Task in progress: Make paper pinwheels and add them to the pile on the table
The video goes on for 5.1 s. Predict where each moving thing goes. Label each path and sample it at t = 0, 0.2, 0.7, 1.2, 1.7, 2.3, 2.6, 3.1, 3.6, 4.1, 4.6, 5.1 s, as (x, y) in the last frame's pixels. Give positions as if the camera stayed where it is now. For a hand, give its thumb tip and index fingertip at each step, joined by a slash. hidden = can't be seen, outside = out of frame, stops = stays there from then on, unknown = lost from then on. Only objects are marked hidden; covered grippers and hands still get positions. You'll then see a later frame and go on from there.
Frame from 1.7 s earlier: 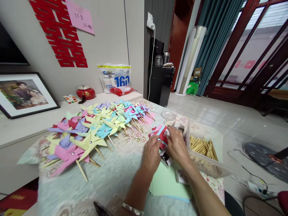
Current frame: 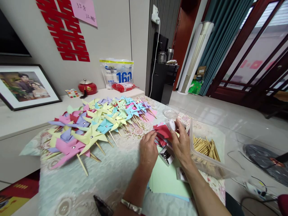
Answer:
red paper square: (162, 131) (160, 131) (151, 127) (149, 145) (144, 153) (140, 162) (138, 163) (135, 156) (131, 167) (137, 174) stops
small white labeled box: (171, 125) (172, 125) (170, 127) hidden hidden (166, 134) stops
left hand: (152, 142)/(158, 133) (148, 141)/(153, 130) (142, 136)/(142, 127) (136, 149)/(138, 139) (124, 146)/(137, 143) (144, 162)/(143, 148) (144, 160)/(142, 150) (139, 157)/(132, 147) (142, 166)/(138, 147) (140, 163)/(139, 162) (138, 164)/(136, 166) (137, 161)/(135, 164)
right hand: (172, 129)/(175, 119) (173, 129)/(175, 119) (168, 133)/(166, 128) (162, 137)/(156, 128) (154, 148)/(156, 128) (147, 154)/(148, 136) (147, 153)/(146, 155) (147, 155)/(147, 160) (147, 159)/(147, 166) (144, 160)/(145, 166) (144, 162)/(144, 167) (145, 161)/(143, 164)

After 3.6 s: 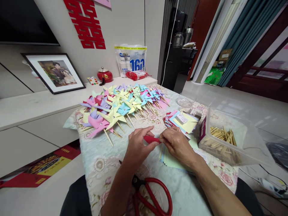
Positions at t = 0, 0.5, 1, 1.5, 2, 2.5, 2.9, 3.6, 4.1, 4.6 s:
red paper square: (152, 139) (156, 145) (154, 146) (155, 145) (155, 147) (156, 152) (157, 153) (159, 138) stops
left hand: (159, 142)/(155, 127) (156, 140)/(156, 139) (155, 140)/(153, 142) (154, 138)/(152, 141) (156, 139)/(155, 138) (161, 143)/(161, 134) (161, 143)/(162, 134) (160, 138)/(158, 132) (160, 137)/(159, 138) (162, 139)/(161, 140)
right hand: (163, 138)/(162, 144) (160, 138)/(160, 144) (160, 140)/(159, 143) (161, 139)/(159, 141) (160, 142)/(160, 142) (161, 149)/(157, 142) (161, 148)/(159, 147) (164, 136)/(166, 136) stops

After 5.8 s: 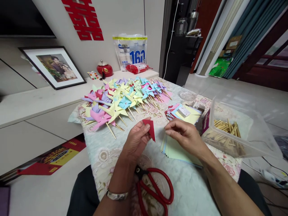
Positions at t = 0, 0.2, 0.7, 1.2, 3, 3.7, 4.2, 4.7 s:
red paper square: (150, 128) (146, 125) (142, 123) (134, 123) (135, 126) (139, 126) (143, 128) (134, 127)
red-handled scissors: (147, 178) (145, 179) (146, 177) (168, 151) (174, 169) (175, 167) (177, 164) (177, 166)
left hand: (152, 126)/(150, 119) (147, 123)/(145, 121) (140, 122)/(137, 122) (130, 121)/(129, 118) (132, 122)/(130, 122) (138, 123)/(137, 123) (141, 125)/(140, 125) (131, 122)/(130, 122)
right hand: (166, 133)/(165, 132) (158, 173)/(157, 172) (162, 190)/(150, 174) (177, 165)/(173, 153) (185, 184)/(170, 163) (184, 183)/(169, 160) (184, 180)/(166, 160) unknown

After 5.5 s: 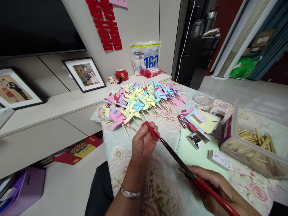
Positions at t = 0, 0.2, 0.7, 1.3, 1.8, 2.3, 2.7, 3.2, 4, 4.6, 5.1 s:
red paper square: (151, 130) (150, 130) (150, 129) (151, 130) (151, 130) (158, 132) (161, 134) (166, 132) (182, 143) (180, 157) (162, 130)
red-handled scissors: (192, 176) (191, 177) (191, 177) (191, 177) (192, 177) (194, 175) (195, 174) (200, 172) (217, 143) (207, 146) (201, 151)
left hand: (149, 125)/(147, 125) (147, 125)/(145, 125) (148, 125)/(146, 126) (149, 126)/(147, 125) (148, 125)/(147, 126) (155, 128)/(155, 128) (159, 130)/(158, 131) (165, 129)/(164, 130) (185, 144)/(187, 142) (176, 135)/(182, 137) (164, 129)/(162, 125)
right hand: (201, 199)/(184, 170) (202, 201)/(185, 170) (202, 199)/(184, 170) (201, 200)/(185, 170) (202, 199)/(185, 170) (203, 194)/(183, 168) (203, 188)/(180, 168) (201, 193)/(187, 163) (200, 147)/(203, 131) (194, 156)/(191, 138) (202, 165)/(187, 141)

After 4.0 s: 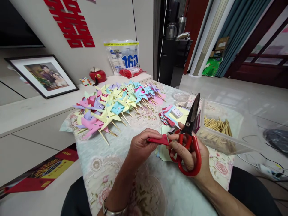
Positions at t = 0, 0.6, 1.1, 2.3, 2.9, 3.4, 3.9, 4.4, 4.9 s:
red paper square: (159, 140) (158, 154) (141, 131) (138, 130) (143, 132) (134, 129) (133, 129) (138, 131) (143, 132)
red-handled scissors: (187, 135) (178, 140) (172, 146) (169, 170) (170, 165) (170, 171) (168, 172) (170, 170) (173, 167)
left hand: (161, 141)/(163, 139) (153, 134)/(160, 135) (142, 130)/(141, 126) (138, 129)/(135, 123) (142, 131)/(140, 126) (134, 128)/(131, 123) (133, 128)/(130, 124) (138, 130)/(135, 125) (143, 132)/(140, 127)
right hand: (173, 141)/(177, 126) (168, 151)/(167, 134) (173, 159)/(163, 138) (168, 164)/(155, 169) (169, 178)/(156, 162) (171, 189)/(156, 168) (171, 188)/(153, 171) (171, 187)/(156, 167) (171, 177)/(158, 163)

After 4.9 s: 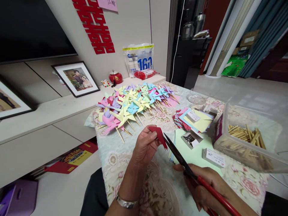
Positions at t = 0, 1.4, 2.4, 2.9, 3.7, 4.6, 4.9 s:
red paper square: (159, 134) (158, 133) (166, 136) (167, 137) (168, 140) stops
red-handled scissors: (191, 174) hidden (168, 187) stops
left hand: (159, 133)/(155, 128) (158, 131)/(154, 128) (165, 136)/(163, 127) (166, 136)/(164, 128) (167, 133)/(165, 137) (163, 131)/(167, 136) (164, 133)/(167, 134)

